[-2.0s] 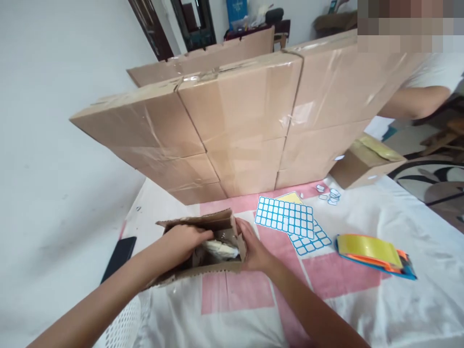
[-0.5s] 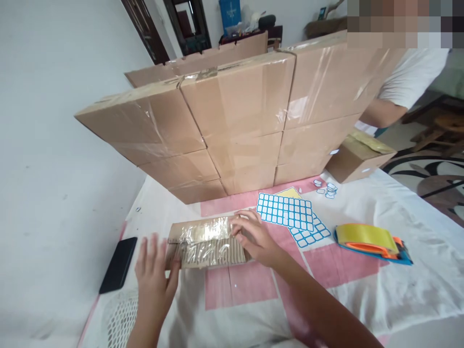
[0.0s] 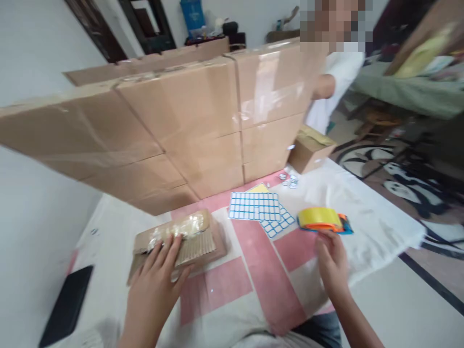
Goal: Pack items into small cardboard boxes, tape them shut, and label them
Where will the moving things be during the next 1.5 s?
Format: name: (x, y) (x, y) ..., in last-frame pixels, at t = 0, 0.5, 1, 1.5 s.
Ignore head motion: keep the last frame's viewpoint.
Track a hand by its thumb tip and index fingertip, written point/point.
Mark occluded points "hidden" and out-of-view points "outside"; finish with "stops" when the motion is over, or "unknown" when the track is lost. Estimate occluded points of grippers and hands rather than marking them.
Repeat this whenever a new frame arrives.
orange and blue tape dispenser with yellow roll: (323, 221) (324, 250) (302, 268) (286, 241)
left hand: (189, 264)/(182, 235) (229, 291)/(237, 278) (291, 281)/(288, 251) (281, 268)/(265, 231)
right hand: (320, 238)/(321, 232) (355, 235)/(324, 236) (357, 240)/(333, 248) (303, 250)/(276, 225)

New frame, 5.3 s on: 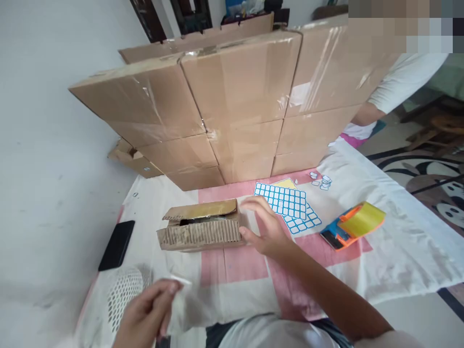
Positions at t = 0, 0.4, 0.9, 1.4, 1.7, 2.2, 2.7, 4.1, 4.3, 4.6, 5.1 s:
small cardboard box with torn flap: (203, 227) (203, 227) (203, 227) (203, 227) (203, 227) (203, 227) (203, 229) (415, 191) (391, 169) (353, 133) (350, 143)
strip of clear tape: hidden (190, 183) (199, 213) (199, 214) (202, 216) (206, 220) (205, 225) hidden hidden hidden hidden
right hand: (239, 231)/(239, 209) (253, 215)/(247, 219) (204, 206)/(203, 203) (211, 195)/(203, 189) (205, 196)/(200, 196) (207, 197)/(204, 198) (207, 203)/(209, 206) (391, 212)/(458, 204) unknown

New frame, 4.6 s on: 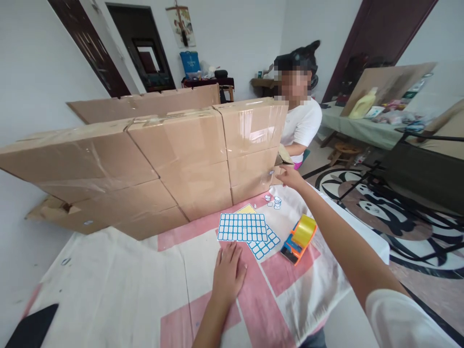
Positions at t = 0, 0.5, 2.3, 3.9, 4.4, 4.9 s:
larger brown cardboard box: hidden hidden (168, 346) hidden (218, 322) (204, 336)
left hand: (242, 263)/(242, 247) (241, 263)/(242, 249) outside/(142, 345) unknown
right hand: (276, 177)/(279, 173) (274, 198)/(279, 197) outside/(175, 334) unknown

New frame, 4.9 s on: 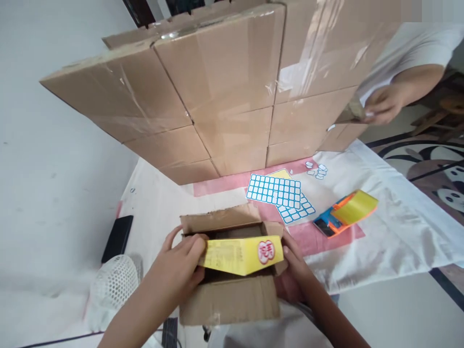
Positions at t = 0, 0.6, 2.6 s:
larger brown cardboard box: (231, 265) (213, 266) (227, 287)
yellow snack box: (241, 254) (213, 253) (227, 277)
left hand: (191, 260)/(203, 255) (179, 264)/(192, 248) (191, 285)/(192, 282)
right hand: (281, 245)/(274, 227) (272, 266)/(257, 247) (263, 242)/(247, 236)

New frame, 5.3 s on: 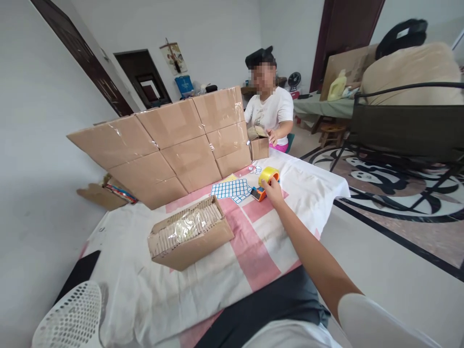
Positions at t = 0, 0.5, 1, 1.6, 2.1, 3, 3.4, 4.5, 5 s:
orange and blue tape dispenser with yellow roll: (266, 182) (266, 182) (259, 188) (245, 232) (248, 213) (335, 231) (269, 190) (266, 270) (273, 296)
strip of clear tape: hidden hidden hidden hidden (251, 262) (166, 273) (201, 263) (217, 231) (220, 245)
right hand: (262, 180)/(263, 181) (263, 180)/(264, 183) (257, 185)/(257, 187) (245, 210)/(243, 226) (258, 195)/(249, 205) (323, 203)/(318, 214) (275, 168)/(266, 177) (251, 220)/(271, 258) (256, 239)/(279, 272)

